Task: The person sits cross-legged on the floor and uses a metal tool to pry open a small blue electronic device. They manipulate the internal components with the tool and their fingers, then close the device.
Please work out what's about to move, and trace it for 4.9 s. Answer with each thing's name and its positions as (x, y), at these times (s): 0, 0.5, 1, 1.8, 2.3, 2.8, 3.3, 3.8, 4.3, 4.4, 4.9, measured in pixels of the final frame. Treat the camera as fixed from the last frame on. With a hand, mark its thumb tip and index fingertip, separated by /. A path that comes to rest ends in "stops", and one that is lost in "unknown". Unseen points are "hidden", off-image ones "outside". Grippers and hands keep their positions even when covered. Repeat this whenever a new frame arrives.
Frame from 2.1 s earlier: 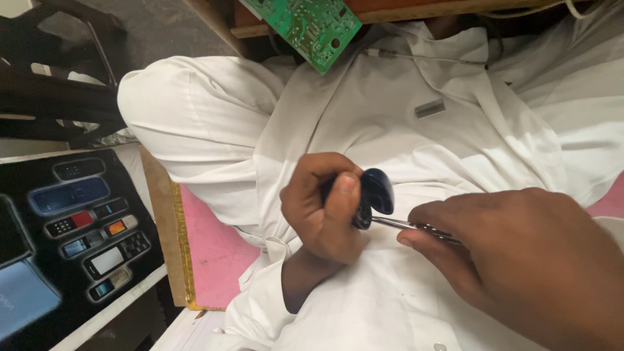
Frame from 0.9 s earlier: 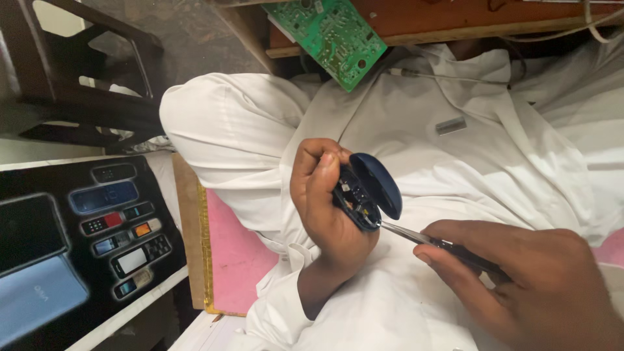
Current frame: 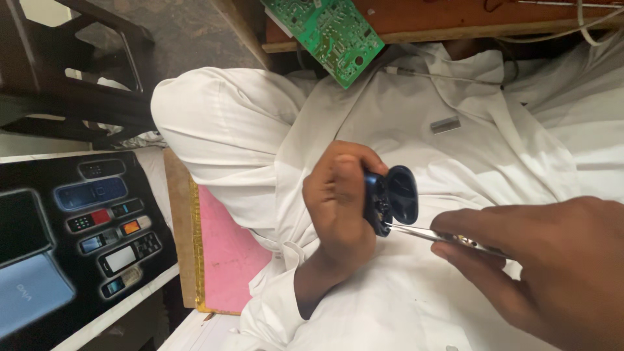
dark blue earbud charging case: (387, 199) (387, 201) (384, 196) (359, 183) (370, 196) (387, 200) (378, 198) (373, 200) (375, 202) (382, 205) (379, 195)
metal tweezers: (456, 240) (442, 249) (440, 242) (436, 248) (458, 251) (445, 245) (420, 235) (445, 255) (450, 254) (448, 257) (443, 246)
left hand: (346, 160)/(375, 174) (386, 178)/(379, 185) (359, 166)/(361, 173) (304, 144)/(340, 158) (311, 151)/(361, 169) (372, 168)/(370, 183) (353, 165)/(349, 182) (342, 165)/(341, 181) (344, 158)/(350, 174) (352, 167)/(360, 184) (344, 157)/(350, 173)
right hand: (442, 253)/(438, 230) (427, 263)/(431, 241) (425, 258)/(428, 238) (416, 253)/(422, 233) (445, 266)/(444, 236) (438, 261)/(437, 234) (426, 259)/(435, 236) (427, 266)/(434, 250) (433, 268)/(442, 253) (442, 272)/(452, 260) (427, 258)/(438, 243)

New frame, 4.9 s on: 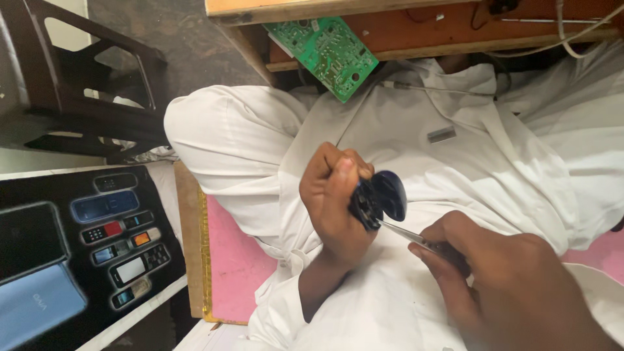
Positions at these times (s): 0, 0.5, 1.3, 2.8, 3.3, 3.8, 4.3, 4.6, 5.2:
dark blue earbud charging case: (376, 200) (358, 189) (375, 194) (395, 213) (398, 221) (403, 214) (406, 211) (412, 210) (411, 223)
metal tweezers: (439, 250) (436, 252) (458, 235) (456, 262) (490, 182) (470, 168) (473, 175) (457, 177) (475, 186)
left hand: (344, 164)/(349, 179) (323, 149)/(331, 154) (345, 148)/(354, 174) (384, 157)/(387, 174) (393, 158)/(404, 188) (393, 153)/(405, 176) (397, 149)/(410, 179) (399, 150)/(409, 180) (409, 167)/(413, 195)
right hand: (424, 261)/(434, 247) (413, 252)/(425, 244) (441, 246)/(452, 227) (456, 276)/(457, 259) (499, 206)/(484, 168) (471, 193)/(454, 160) (459, 201)/(450, 171) (440, 192)/(456, 177) (436, 198)/(435, 191)

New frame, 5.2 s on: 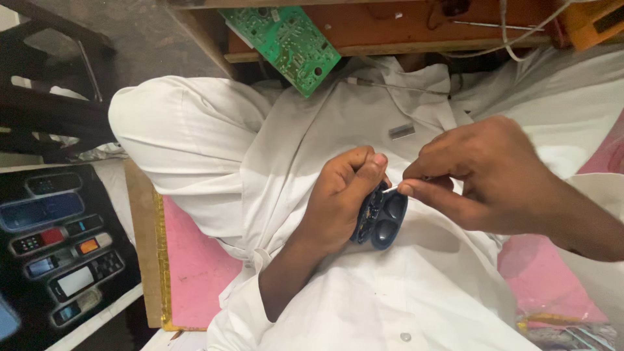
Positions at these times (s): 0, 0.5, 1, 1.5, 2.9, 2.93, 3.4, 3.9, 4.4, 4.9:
dark blue earbud charging case: (379, 216) (378, 215) (379, 214) (384, 219) (388, 235) stops
metal tweezers: (439, 177) (476, 176) (463, 178) (471, 177) (456, 206) (461, 203) (452, 205) (453, 219) (450, 208) (452, 209)
left hand: (377, 160)/(380, 189) (378, 160)/(385, 184) (380, 159)/(390, 184) (387, 167)/(395, 191) (408, 191)/(415, 215) (408, 191)/(415, 215) (409, 194)/(421, 217) (410, 193)/(407, 221) (410, 194)/(420, 215) (408, 193)/(415, 218)
right hand: (403, 190)/(402, 183) (423, 199)/(423, 187) (421, 207)/(425, 183) (432, 202)/(421, 194) (441, 247)/(411, 215) (443, 244)/(414, 214) (414, 226)/(408, 220) (429, 232)/(427, 222) (416, 232)/(410, 219) (417, 222)/(405, 216)

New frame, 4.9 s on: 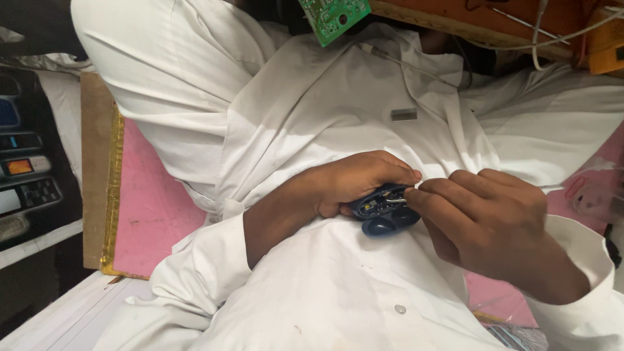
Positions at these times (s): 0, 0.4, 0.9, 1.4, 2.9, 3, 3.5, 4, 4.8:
metal tweezers: (463, 195) (469, 193) (460, 192) (452, 194) (444, 219) (443, 218) (440, 204) (466, 205) (472, 181)
left hand: (414, 174)/(415, 200) (415, 179)/(417, 203) (411, 183)/(412, 207) (406, 185)/(409, 206) (413, 169)/(410, 196) (415, 169)/(410, 196) (417, 162)/(413, 191) (412, 151)/(412, 180) (415, 169)/(421, 186)
right hand: (421, 203)/(415, 193) (417, 213)/(419, 203) (418, 214)/(414, 198) (424, 215)/(408, 198) (410, 235)/(415, 208) (410, 235)/(413, 208) (396, 219)/(397, 190) (440, 221)/(451, 192) (439, 209)/(423, 189)

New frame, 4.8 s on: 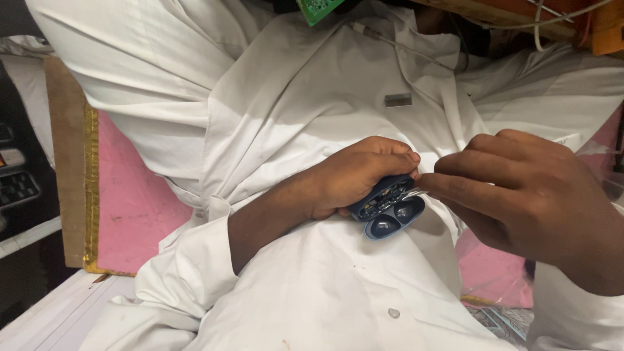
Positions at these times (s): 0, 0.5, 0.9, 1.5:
metal tweezers: (473, 173) (476, 182) (469, 194) (477, 184)
left hand: (412, 160)/(418, 177) (416, 169)/(417, 191) (417, 174)/(420, 193) (417, 163)/(431, 183)
right hand: (437, 202)/(421, 182) (445, 212)/(429, 189) (428, 217)/(425, 194) (461, 196)/(448, 170)

